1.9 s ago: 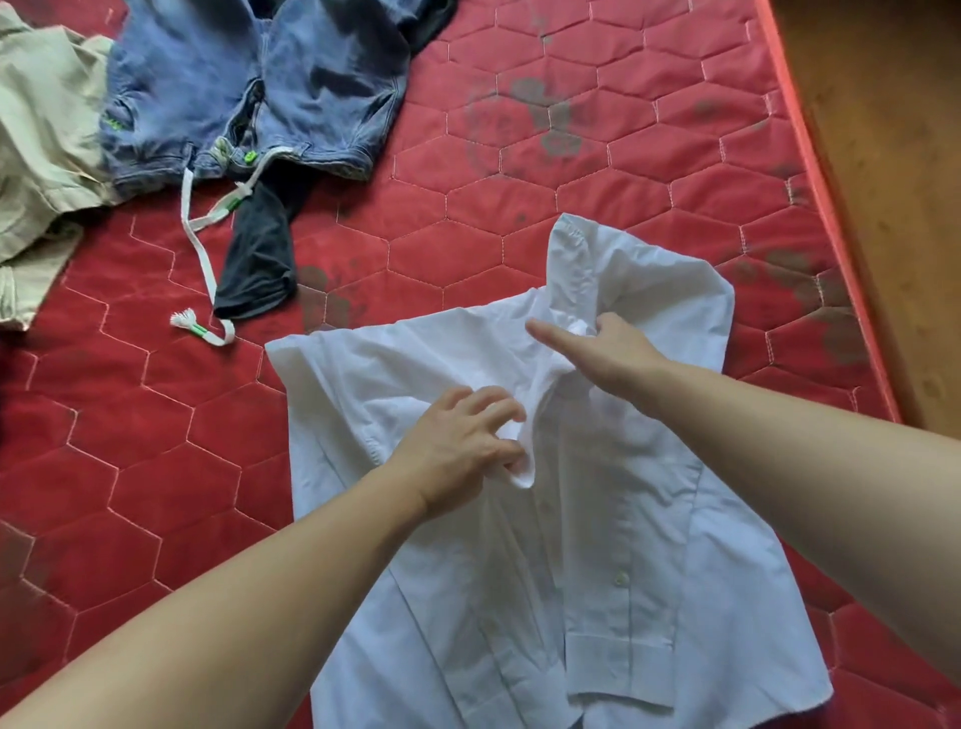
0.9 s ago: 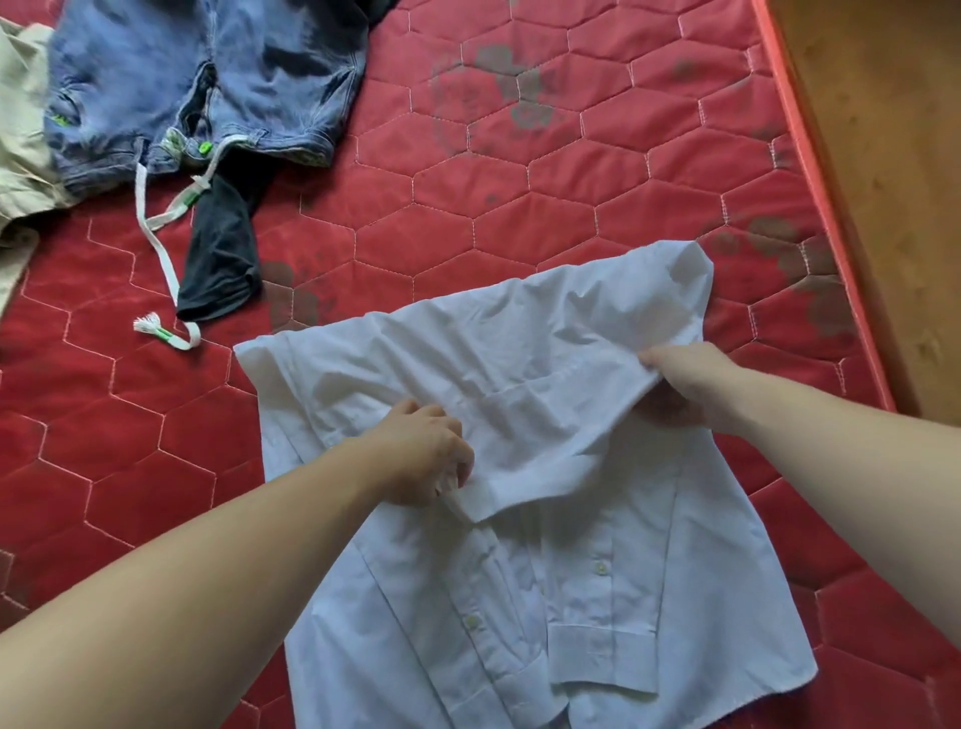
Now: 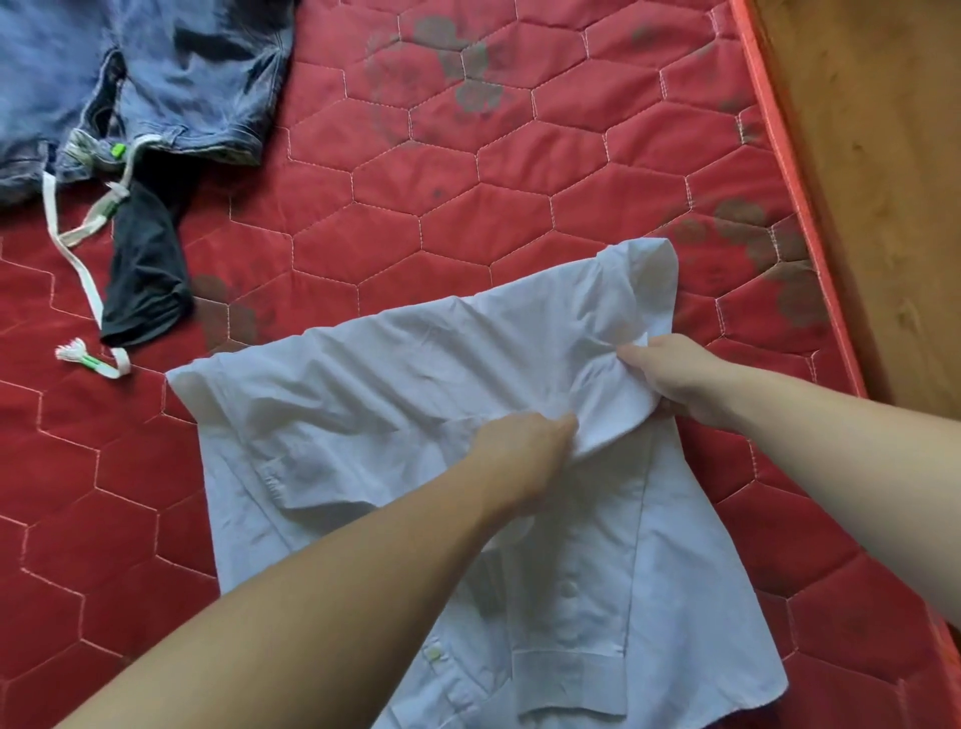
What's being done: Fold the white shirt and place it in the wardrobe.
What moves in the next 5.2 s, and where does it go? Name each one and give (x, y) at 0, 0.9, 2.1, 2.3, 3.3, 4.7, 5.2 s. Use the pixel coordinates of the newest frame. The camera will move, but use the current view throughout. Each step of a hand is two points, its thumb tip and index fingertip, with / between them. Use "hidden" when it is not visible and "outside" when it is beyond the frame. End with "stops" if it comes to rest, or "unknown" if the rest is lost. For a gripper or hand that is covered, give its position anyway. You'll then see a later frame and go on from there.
white shirt: (466, 504) (483, 513) (440, 506) (441, 506) (415, 409) stops
left hand: (544, 457)/(562, 426) (421, 434)/(422, 438) (197, 373)/(189, 396) (185, 355)/(180, 364) (235, 236)/(249, 213) (447, 327)/(436, 282) (432, 405)/(425, 351)
right hand: (614, 352)/(606, 365) (468, 462)/(480, 408) (234, 504)/(246, 465) (268, 373)/(272, 360) (429, 223)/(425, 219) (493, 305)/(505, 256) (453, 387)/(448, 332)

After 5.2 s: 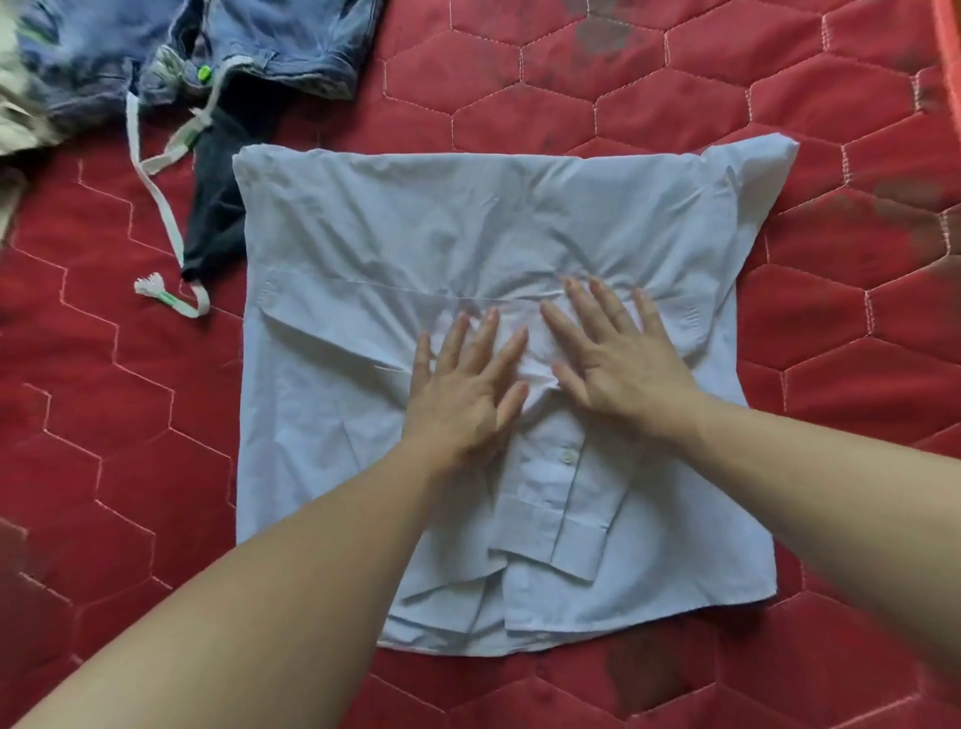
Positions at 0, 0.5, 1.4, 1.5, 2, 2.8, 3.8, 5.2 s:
white shirt: (503, 383) (503, 383) (490, 419) (489, 415) (474, 397) (506, 349) (503, 351) (496, 342)
left hand: (526, 381)/(521, 321) (492, 601)/(483, 489) (388, 646)/(392, 608) (440, 677)/(428, 601) (296, 524)/(330, 505) (456, 354)/(465, 326) (278, 386)/(259, 394) (382, 392)/(377, 332)
right hand: (554, 364)/(544, 303) (525, 545)/(521, 476) (585, 610)/(575, 630) (583, 590)/(582, 626) (632, 524)/(613, 541) (578, 327)/(548, 292) (381, 418)/(370, 374) (414, 386)/(423, 333)

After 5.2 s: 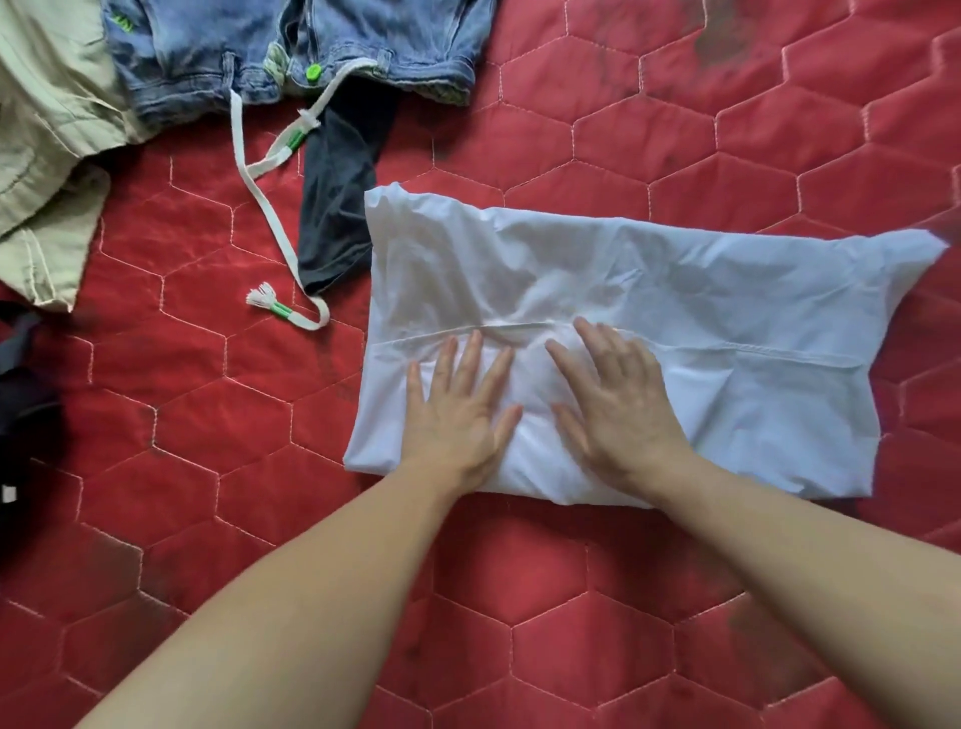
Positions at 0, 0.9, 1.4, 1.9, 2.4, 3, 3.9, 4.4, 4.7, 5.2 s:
white shirt: (623, 353) (623, 353) (638, 357) (633, 355) (633, 355) (634, 360) (724, 393) (736, 385) (767, 378) (741, 387)
left hand: (516, 404)/(505, 344) (728, 431)/(717, 364) (745, 404)/(750, 340) (676, 372)/(661, 311) (551, 395)/(544, 334) (394, 416)/(349, 397) (566, 375)/(590, 359) (813, 482)/(809, 453) outside/(958, 443) (712, 422)/(635, 393)
right hand: (559, 400)/(560, 346) (831, 392)/(855, 360) (847, 384)/(840, 365) (731, 458)/(727, 395) (683, 441)/(689, 383) (559, 501)/(545, 423) (625, 366)/(559, 377) (762, 400)/(773, 420) (860, 381)/(869, 395) (819, 401)/(793, 398)

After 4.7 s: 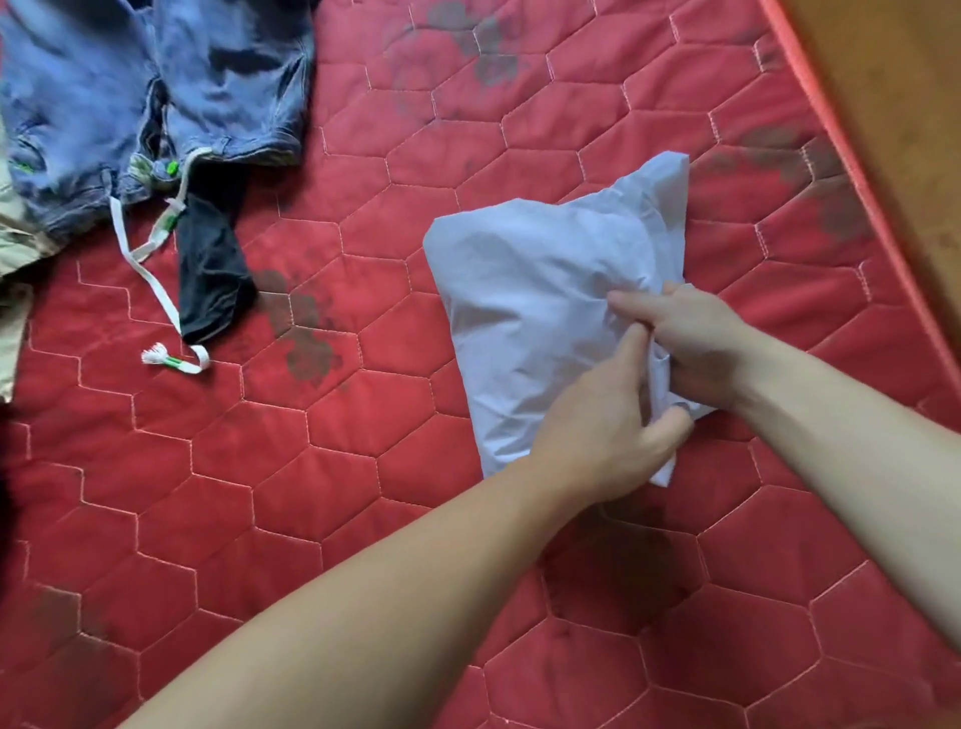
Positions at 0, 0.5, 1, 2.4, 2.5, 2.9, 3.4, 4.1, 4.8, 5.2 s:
white shirt: (559, 323) (572, 340) (504, 363) (478, 367) (475, 370) (489, 368) (492, 357) (538, 359) (528, 362) (532, 370)
left hand: (679, 399)/(666, 333) (526, 373)/(469, 365) (448, 382)/(395, 367) (475, 461)/(453, 466) (480, 474)/(469, 472) (535, 490)/(539, 490) (578, 479)/(560, 470) (527, 442)/(506, 382) (430, 360)/(390, 346) (459, 345)/(459, 375)
right hand: (602, 304)/(600, 312) (606, 332)/(601, 337) (510, 371)/(515, 370) (529, 384)/(536, 440) (516, 362)/(507, 407) (486, 354)/(504, 354) (523, 307)/(543, 336) (614, 317)/(654, 270) (588, 345)/(614, 324) (553, 343)/(565, 359)

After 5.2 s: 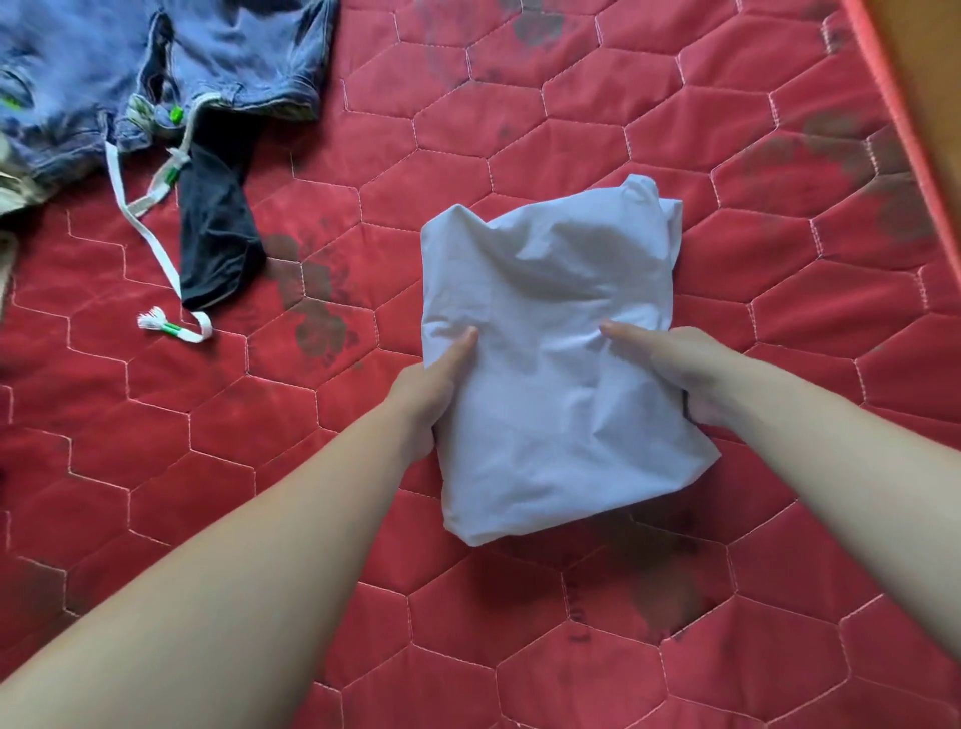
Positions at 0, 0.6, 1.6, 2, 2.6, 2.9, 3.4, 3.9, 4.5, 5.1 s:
white shirt: (559, 361) (548, 325) (546, 367) (541, 365) (545, 346) (547, 344) (567, 359) (586, 443) (515, 490) hidden
left hand: (489, 330)/(482, 361) (439, 238)/(444, 278) (468, 348)/(458, 359) (465, 317)/(445, 298) (473, 284)/(421, 313) (489, 257)/(446, 281) (485, 283)/(456, 316) (531, 418)/(475, 456) (447, 448)/(414, 473) unknown
right hand: (590, 334)/(599, 352) (606, 274)/(588, 266) (604, 354)/(619, 341) (600, 326)/(630, 308) (654, 271)/(668, 304) (659, 283)/(661, 310) (646, 259)/(668, 289) (622, 302)/(668, 335) (576, 352)/(594, 390) unknown

